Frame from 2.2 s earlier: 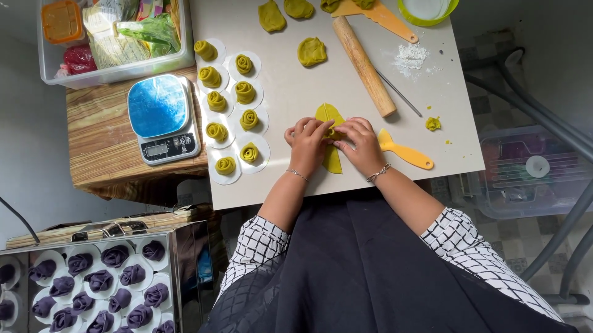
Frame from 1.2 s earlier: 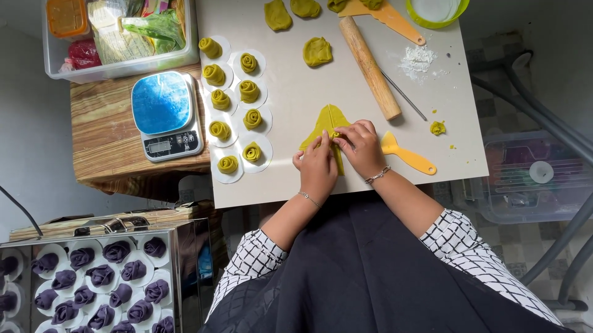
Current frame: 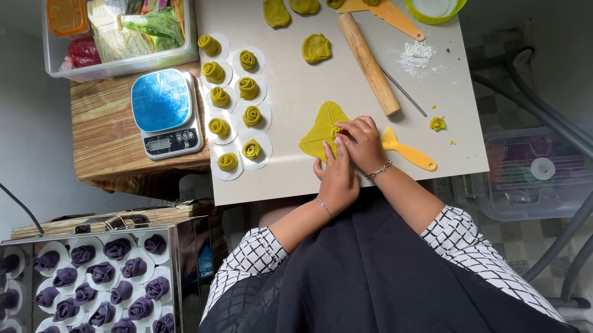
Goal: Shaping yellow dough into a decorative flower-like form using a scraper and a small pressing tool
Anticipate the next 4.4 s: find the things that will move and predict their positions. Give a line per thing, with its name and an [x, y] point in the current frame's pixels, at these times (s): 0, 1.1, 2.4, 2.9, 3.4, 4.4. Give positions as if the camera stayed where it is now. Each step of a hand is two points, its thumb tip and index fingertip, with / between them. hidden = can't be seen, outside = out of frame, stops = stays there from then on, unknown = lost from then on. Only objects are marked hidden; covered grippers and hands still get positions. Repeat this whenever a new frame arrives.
left hand: [354, 176]/[341, 142] [335, 166]/[329, 133] [333, 136]/[336, 119] [333, 133]/[335, 121] [333, 134]/[336, 120] [331, 137]/[331, 129]

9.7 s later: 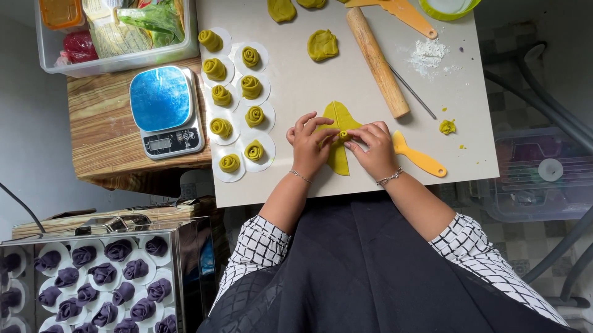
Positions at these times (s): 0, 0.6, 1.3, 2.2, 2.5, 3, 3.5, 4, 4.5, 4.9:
small orange plastic scraper: [418, 157] [418, 157] [418, 157] [418, 157] [418, 157] [418, 157] [418, 157] [406, 150] [404, 152] [402, 144]
right hand: [346, 142]/[349, 133] [346, 142]/[348, 133] [343, 143]/[347, 133] [345, 141]/[348, 133] [345, 142]/[348, 132] [346, 141]/[348, 131] [345, 141]/[348, 131] [413, 145]/[416, 141] [417, 165]/[426, 154] [421, 150]/[422, 143]

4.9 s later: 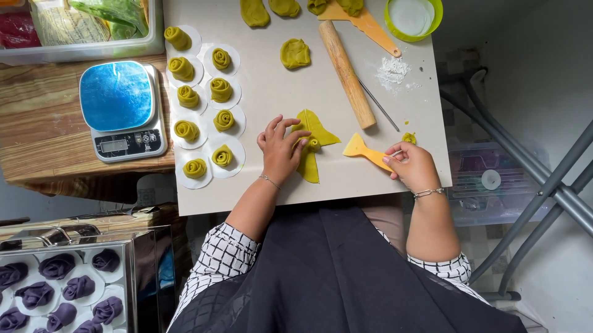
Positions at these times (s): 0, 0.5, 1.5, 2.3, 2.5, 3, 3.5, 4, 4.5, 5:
small orange plastic scraper: [370, 154] [359, 145] [359, 135] [351, 129] [350, 130] [348, 127] [351, 121] [340, 105] [334, 103] [329, 113]
left hand: [305, 140]/[308, 137] [305, 138]/[308, 135] [312, 129]/[298, 104] [309, 128]/[297, 106] [309, 128]/[297, 106] [309, 127]/[301, 111] [308, 126]/[299, 110] [310, 127]/[296, 105] [310, 126]/[301, 109] [306, 125]/[305, 107]
right hand: [387, 160]/[388, 154] [376, 151]/[374, 144] [371, 130]/[380, 127] [361, 126]/[368, 127] [360, 126]/[366, 128] [358, 125]/[364, 126] [361, 116]/[371, 116] [350, 98]/[359, 94] [342, 96]/[349, 90] [337, 110]/[341, 107]

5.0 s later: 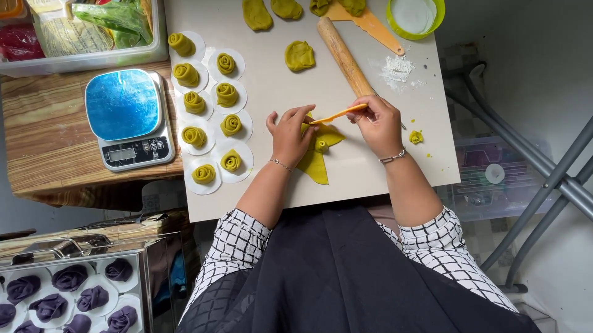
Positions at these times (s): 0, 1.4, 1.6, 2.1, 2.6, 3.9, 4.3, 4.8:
small orange plastic scraper: [340, 114] [380, 141] [380, 141] [380, 141] [380, 141] [380, 141] [380, 141] [372, 156]
left hand: [315, 126]/[313, 109] [314, 125]/[316, 122] [320, 120]/[321, 118] [329, 111]/[328, 110] [328, 109]/[330, 107] [338, 111]/[330, 96] [325, 101]/[321, 89] [310, 126]/[326, 122]
right hand: [348, 110]/[352, 107] [332, 139]/[332, 136] [335, 139]/[335, 133] [342, 142]/[343, 136] [342, 145]/[344, 138] [344, 161]/[349, 145] [362, 153]/[360, 135] [383, 151]/[377, 146]

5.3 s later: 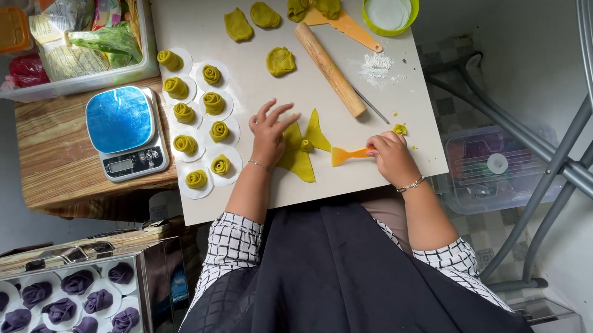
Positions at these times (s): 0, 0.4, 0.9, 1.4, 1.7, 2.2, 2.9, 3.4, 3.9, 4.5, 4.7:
small orange plastic scraper: [356, 154] [359, 175] [338, 187] [332, 186] [327, 185] [318, 184] [305, 184] [295, 184] [290, 181] [288, 186] [305, 187]
left hand: [277, 126]/[299, 119] [286, 170]/[281, 151] [300, 185]/[293, 162] [293, 182]/[287, 163] [292, 181]/[285, 163] [291, 181]/[285, 163] [267, 168]/[269, 149] [264, 165]/[270, 156] [264, 165]/[269, 155] [273, 158]/[278, 156] [271, 156]/[277, 156]
right hand: [367, 152]/[369, 148] [371, 180]/[368, 169] [346, 198]/[350, 187] [346, 205]/[346, 190] [339, 203]/[339, 191] [324, 198]/[326, 186] [317, 196]/[317, 185] [305, 196]/[307, 190] [297, 193]/[300, 188] [305, 202]/[304, 199] [324, 200]/[322, 191]

